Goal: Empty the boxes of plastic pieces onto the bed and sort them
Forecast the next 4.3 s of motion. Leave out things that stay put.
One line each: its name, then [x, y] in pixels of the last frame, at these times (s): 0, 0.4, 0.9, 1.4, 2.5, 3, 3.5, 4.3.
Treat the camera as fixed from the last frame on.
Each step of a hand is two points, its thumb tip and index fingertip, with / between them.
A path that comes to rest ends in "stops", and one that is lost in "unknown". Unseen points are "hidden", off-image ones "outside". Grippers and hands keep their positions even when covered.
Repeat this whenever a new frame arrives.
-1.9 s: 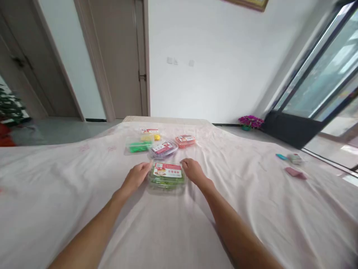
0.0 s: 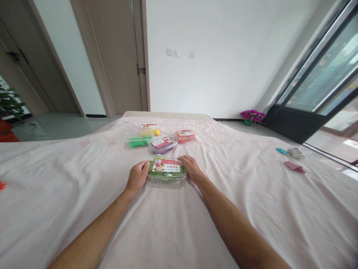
labelled clear box of lime green pieces: [167, 170] [167, 170] [167, 171] [186, 162] [211, 147] [211, 149] [218, 148] [216, 145]
labelled clear box of purple pieces: [163, 145] [163, 145] [163, 145] [163, 145] [169, 146] [185, 146] [204, 146] [207, 136]
left hand: [150, 162]/[152, 164] [153, 168]/[153, 164] [152, 169]/[153, 164] [154, 174]/[156, 169] [160, 146]/[157, 143] unknown
right hand: [179, 158]/[179, 161] [179, 158]/[179, 161] [179, 158]/[178, 161] [198, 154]/[199, 157] [217, 149]/[216, 151] [219, 153]/[217, 152] [226, 152]/[223, 153] [224, 151]/[222, 151]

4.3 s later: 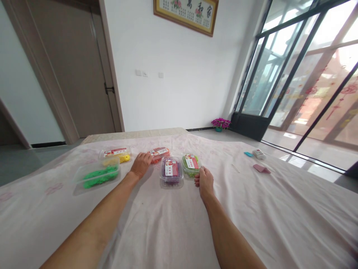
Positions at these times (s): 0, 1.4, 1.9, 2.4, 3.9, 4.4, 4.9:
labelled clear box of orange pieces: [159, 155] [150, 161] stops
clear tub of bright green pieces: [99, 176] [99, 176] [105, 174] hidden [131, 167] stops
labelled clear clamshell box for yellow pieces: [116, 156] [116, 156] [116, 156] [116, 156] [111, 158] [105, 168] [105, 168]
left hand: [149, 160]/[153, 161] [166, 172]/[168, 167] [103, 164]/[95, 160] unknown

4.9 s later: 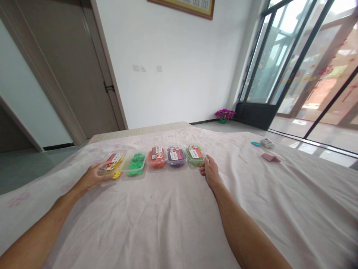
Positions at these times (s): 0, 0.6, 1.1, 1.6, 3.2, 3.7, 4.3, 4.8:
labelled clear box of lime green pieces: [196, 155] [198, 152] [200, 150] stops
labelled clear clamshell box for yellow pieces: [112, 165] [121, 165] [128, 165] stops

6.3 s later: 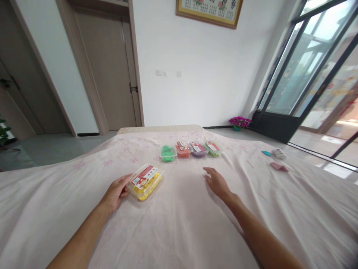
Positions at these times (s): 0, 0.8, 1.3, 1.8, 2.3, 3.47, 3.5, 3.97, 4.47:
labelled clear clamshell box for yellow pieces: [145, 182] [138, 184] [140, 184] [140, 183] [138, 182] [139, 182] [139, 182] [138, 181] [136, 181]
left hand: [133, 178]/[136, 176] [114, 174]/[115, 171] [133, 179]/[120, 169] [130, 179]/[120, 170] [126, 177]/[118, 170] [125, 177]/[120, 170] [125, 177]/[120, 170] [132, 179]/[121, 168] [132, 179]/[120, 172]
right hand: [208, 176]/[203, 169] [154, 187]/[149, 187] [150, 195]/[144, 192] [154, 194]/[140, 191] [153, 191]/[140, 190] [152, 191]/[144, 192] [152, 191]/[144, 192] [148, 187]/[144, 185] [144, 186]/[139, 184]

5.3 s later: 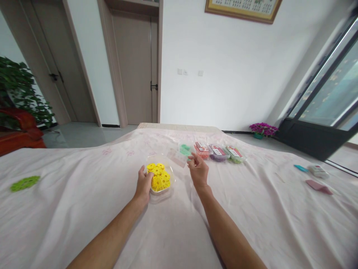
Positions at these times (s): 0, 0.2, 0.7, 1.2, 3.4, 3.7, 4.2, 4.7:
labelled clear clamshell box for yellow pieces: [160, 178] [152, 174] [154, 166] [155, 167] [97, 165] stops
bunch of yellow plastic discs: [159, 178] [150, 172] [155, 171] [158, 179] stops
left hand: [153, 173]/[144, 166] [145, 164]/[134, 159] [152, 164]/[141, 151] [153, 166]/[144, 154] [92, 160]/[69, 158] [128, 164]/[132, 159] [126, 170]/[127, 161] [127, 171]/[130, 166]
right hand: [191, 161]/[191, 154] [191, 168]/[192, 162] [186, 168]/[187, 163] [186, 167]/[188, 161] [186, 172]/[184, 166] [187, 172]/[185, 165] [191, 167]/[192, 159] [191, 152]/[194, 155]

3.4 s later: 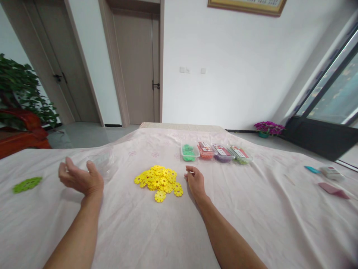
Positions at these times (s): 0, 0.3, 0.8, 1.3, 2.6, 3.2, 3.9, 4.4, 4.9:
clear tub of bright green pieces: [189, 152] [189, 152] [189, 152] [189, 152] [163, 176] [161, 173] stops
clear plastic tub lid: hidden hidden hidden hidden [163, 169] [163, 166] [163, 165] [163, 163] [167, 162]
left hand: [92, 162]/[68, 160] [129, 165]/[133, 161] [127, 171]/[129, 162] [129, 172]/[132, 168] [163, 173]/[151, 154] [165, 177]/[151, 155] [166, 179]/[151, 156] [162, 177]/[146, 156] [164, 179]/[148, 156]
right hand: [189, 174]/[186, 167] [190, 174]/[188, 167] [195, 169]/[196, 160] [194, 153]/[197, 155] [175, 165]/[173, 165] [165, 176]/[161, 175] [164, 178]/[159, 175] [176, 173]/[170, 164] [178, 167]/[176, 168]

